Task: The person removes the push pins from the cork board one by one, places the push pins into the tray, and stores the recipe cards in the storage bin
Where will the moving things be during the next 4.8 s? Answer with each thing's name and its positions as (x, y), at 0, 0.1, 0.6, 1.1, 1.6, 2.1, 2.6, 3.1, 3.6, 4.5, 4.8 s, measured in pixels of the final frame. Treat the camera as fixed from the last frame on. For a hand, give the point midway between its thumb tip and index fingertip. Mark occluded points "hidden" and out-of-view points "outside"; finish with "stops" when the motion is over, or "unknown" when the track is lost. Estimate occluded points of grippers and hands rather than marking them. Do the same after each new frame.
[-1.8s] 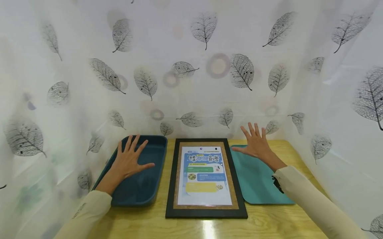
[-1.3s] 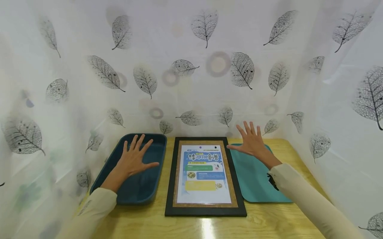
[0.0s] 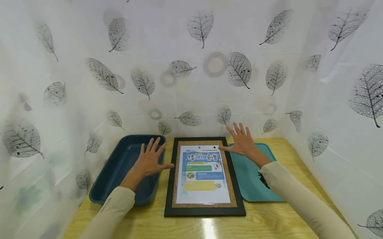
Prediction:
left hand: (169, 154) (170, 154) (175, 156) (178, 158) (182, 160) (185, 160) (185, 160) (185, 162) stops
right hand: (224, 138) (223, 138) (219, 139) (217, 141) (214, 142) (212, 143) (210, 145) (210, 147) (208, 148) (205, 149) (203, 150)

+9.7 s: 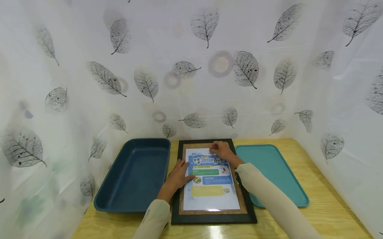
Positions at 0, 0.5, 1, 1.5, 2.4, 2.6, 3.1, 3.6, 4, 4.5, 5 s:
silver-grey push pin: (210, 149) (216, 148) (222, 147) (227, 146) (235, 148) (236, 148) (239, 151) (239, 151) (239, 152) hidden hidden
right hand: (210, 150) (216, 149) (222, 148) (227, 147) (236, 148) (237, 149) (240, 151) (239, 151) (239, 151) (237, 150) (233, 150)

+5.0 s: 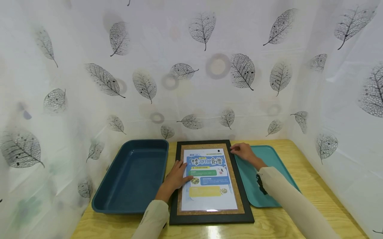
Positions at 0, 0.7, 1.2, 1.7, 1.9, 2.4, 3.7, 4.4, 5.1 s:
black push pin: (218, 151) (218, 151) (218, 151) (219, 150) (219, 151) (218, 151) (218, 151) (219, 151) (226, 149)
right hand: (231, 150) (223, 151) (220, 151) (219, 151) (219, 151) (219, 151) (219, 152) (219, 152) (227, 149)

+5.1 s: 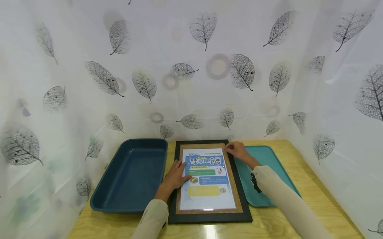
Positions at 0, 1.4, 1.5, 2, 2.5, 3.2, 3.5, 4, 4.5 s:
black push pin: (225, 149) (236, 155) stops
right hand: (226, 149) (236, 156) (237, 156) (236, 156) (230, 159) (226, 164) stops

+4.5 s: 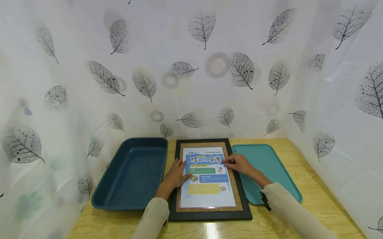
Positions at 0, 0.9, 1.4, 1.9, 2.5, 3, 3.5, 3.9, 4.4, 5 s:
small shiny push pin: (223, 164) (223, 165) (223, 165) (223, 166) (223, 166) (224, 165) (226, 162) (230, 158) (233, 157) (237, 158)
right hand: (224, 164) (223, 166) (223, 166) (223, 166) (224, 166) (224, 166) (226, 163) (230, 159) (233, 158) (237, 160)

